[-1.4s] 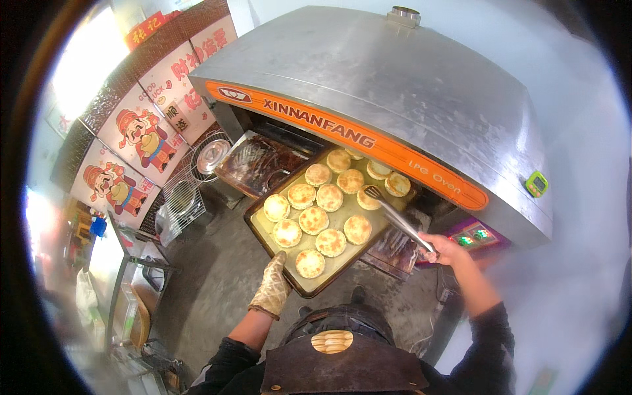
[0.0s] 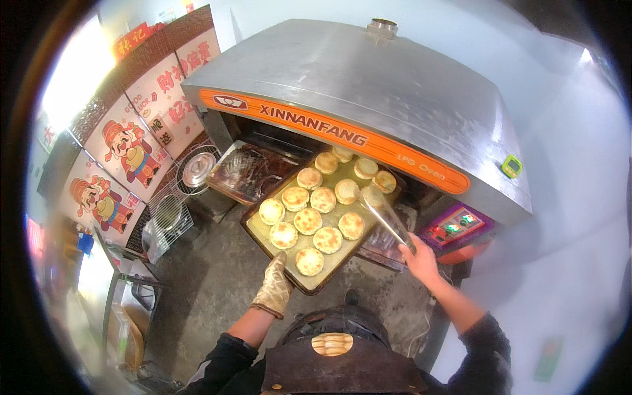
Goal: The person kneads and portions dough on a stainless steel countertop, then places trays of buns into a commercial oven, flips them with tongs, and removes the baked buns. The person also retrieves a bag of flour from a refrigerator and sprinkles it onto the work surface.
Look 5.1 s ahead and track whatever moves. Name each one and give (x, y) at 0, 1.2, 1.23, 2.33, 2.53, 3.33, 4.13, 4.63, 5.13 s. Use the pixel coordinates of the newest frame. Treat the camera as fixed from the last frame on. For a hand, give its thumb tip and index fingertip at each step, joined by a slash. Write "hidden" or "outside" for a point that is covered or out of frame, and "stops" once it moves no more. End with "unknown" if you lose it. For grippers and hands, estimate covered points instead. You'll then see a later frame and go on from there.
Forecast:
metal tongs: (389, 219) (357, 186) (357, 186) (351, 183) (352, 186) (394, 235) (374, 240) (365, 252) (346, 230)
round golden bun: (352, 225) (352, 225) (352, 225) (352, 225) (352, 225) (352, 225) (338, 213) (341, 210) (333, 210)
left hand: (283, 254)/(288, 250) (284, 256)/(290, 254) (284, 256)/(290, 254) (287, 255)/(295, 253) (289, 255)/(296, 252) (291, 251)/(297, 247) (287, 252)/(292, 250) (289, 253)/(295, 249) (295, 252)/(301, 249)
right hand: (400, 246)/(407, 231) (373, 195)/(374, 204) (373, 195)/(374, 204) (364, 206)/(368, 191) (370, 211)/(373, 193) (410, 245)/(411, 256) (400, 256)/(400, 265) (378, 274)/(374, 282) (352, 252)/(348, 259)

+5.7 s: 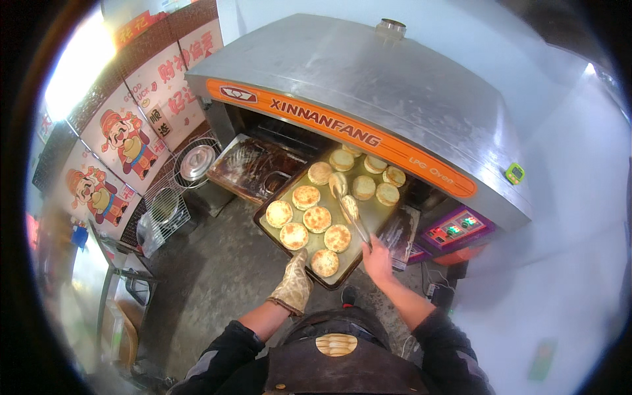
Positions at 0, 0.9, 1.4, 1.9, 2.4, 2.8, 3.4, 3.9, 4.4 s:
metal tongs: (354, 215) (347, 196) (359, 193) (357, 194) (344, 193) (342, 195) (378, 263) (375, 257) (376, 243)
round golden bun: (337, 238) (337, 238) (337, 238) (337, 238) (337, 238) (337, 238) (340, 237) (344, 224) (340, 226)
round golden bun: (350, 208) (370, 207) stops
right hand: (364, 243)/(371, 235) (364, 210)/(368, 209) (376, 201)/(378, 209) (377, 200)/(378, 208) (364, 200)/(364, 207) (366, 217)/(367, 200) (400, 276)/(398, 284) (398, 271)/(395, 279) (401, 251)/(398, 261)

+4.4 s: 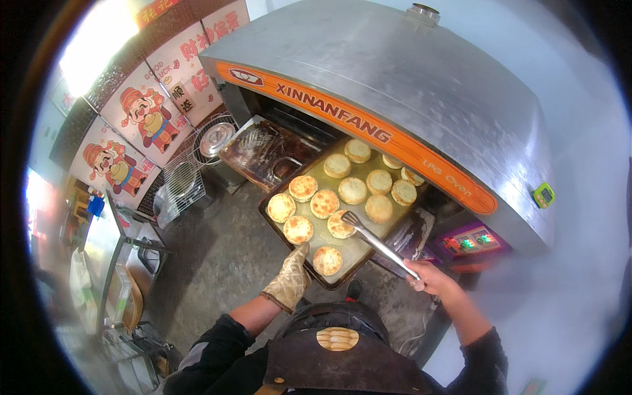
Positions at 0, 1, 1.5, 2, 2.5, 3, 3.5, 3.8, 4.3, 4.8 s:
metal tongs: (381, 246) (378, 251) (334, 231) (328, 224) (324, 206) (344, 215) (375, 282) (376, 267) (364, 266) (342, 259)
round golden bun: (327, 261) (327, 261) (327, 261) (327, 261) (327, 261) (327, 261) (331, 264) (329, 252) (333, 252) (345, 253)
round golden bun: (303, 188) (303, 188) (303, 188) (310, 183) (317, 179) (317, 189) stops
round golden bun: (342, 224) (368, 227) stops
left hand: (307, 244)/(313, 241) (310, 243)/(317, 241) (315, 246)/(325, 243) (317, 249)/(327, 247) (317, 248)/(324, 246) (319, 246)/(326, 243) (316, 245)/(325, 241) (307, 246)/(318, 240) stops
right hand: (405, 260)/(401, 269) (398, 282)/(403, 263) (350, 247)/(349, 252) (338, 244)/(334, 253) (330, 231)/(327, 235) (367, 249)/(370, 228) (400, 307)/(402, 307) (402, 288)/(399, 291) (397, 284)/(392, 286) (369, 280)/(365, 284)

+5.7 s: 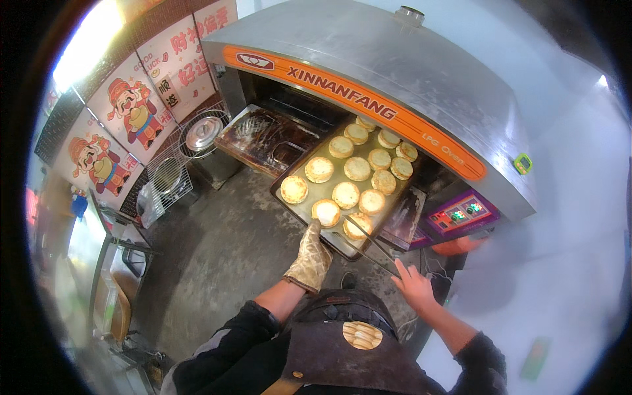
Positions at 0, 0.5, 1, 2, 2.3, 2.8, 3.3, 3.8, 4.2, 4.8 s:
metal tongs: (373, 248) (327, 227) (314, 226) (329, 224) (417, 189) (421, 182) (412, 186) (356, 193) (362, 196) (351, 200)
round golden bun: (294, 190) (294, 190) (296, 185) (309, 188) stops
round golden bun: (407, 151) (407, 151) (407, 151) (407, 151) (407, 151) (406, 154) (405, 154) (348, 165) (350, 161) (342, 166)
left hand: (318, 220)/(324, 216) (323, 226)/(328, 221) (323, 235)/(328, 240) (334, 240)/(342, 235) (332, 230)/(342, 231) (326, 225)/(332, 224) (323, 225)/(327, 222) (328, 224)/(335, 224) stops
right hand: (393, 280)/(397, 261) (348, 241)/(344, 250) (329, 248)/(325, 257) (344, 265)/(353, 244) (422, 213)/(431, 210) (429, 185)/(427, 189) (418, 196)/(413, 200) (366, 218)/(361, 221) (366, 222)/(370, 221) (355, 218)/(346, 226)

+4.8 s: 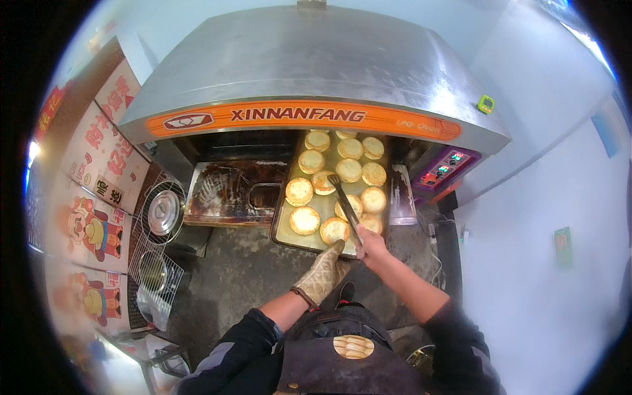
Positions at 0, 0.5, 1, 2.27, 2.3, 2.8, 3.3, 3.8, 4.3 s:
metal tongs: (347, 208) (373, 217) (383, 165) (377, 260) (377, 262) (385, 263) (384, 297) stops
baking tray: (333, 192) (335, 191) (336, 191) (354, 183) (354, 185) (359, 174) (365, 149) (359, 126) (353, 125)
left hand: (341, 242)/(346, 236) (343, 243)/(349, 239) (339, 244)/(342, 246) (337, 227)/(341, 227) (336, 227)/(341, 227) (342, 207)/(344, 214) (359, 169)/(356, 168) (356, 144)/(351, 128) (355, 145)/(358, 133)
right hand: (359, 222)/(355, 234) (388, 238)/(382, 249) (391, 183)/(392, 183) (385, 296)/(397, 283) (385, 297)/(396, 284) (380, 300)/(393, 291) (371, 323)/(382, 318) (363, 320)/(375, 316) (364, 319)/(375, 316)

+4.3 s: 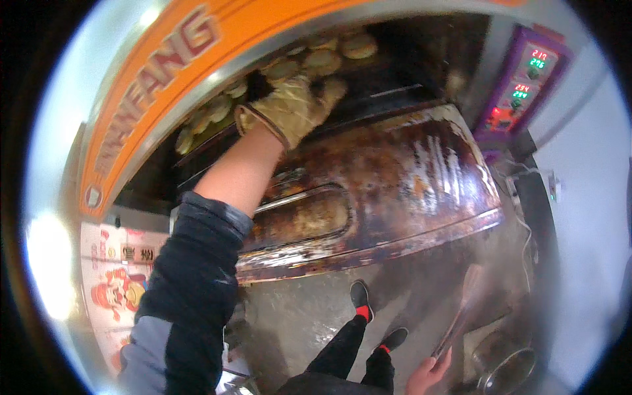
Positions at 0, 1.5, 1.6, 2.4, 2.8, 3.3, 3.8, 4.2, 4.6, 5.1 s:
metal tongs: (457, 318) (315, 248) (302, 236) (266, 263) (327, 324) outside outside outside outside outside
oven door: (355, 202) (285, 208) (286, 190) (308, 176) stops
left hand: (338, 94)/(335, 73) (228, 277)/(223, 267) (215, 258)/(209, 246) (296, 323)/(268, 278) (394, 331)/(356, 298) (372, 366)/(346, 351) (380, 378)/(360, 366) (382, 387)/(363, 376) stops
right hand: (430, 356)/(446, 346) (373, 243)/(376, 233) (361, 222)/(368, 209) (327, 240)/(340, 229) (499, 240)/(503, 210) (546, 19)/outside (551, 21)/outside unknown

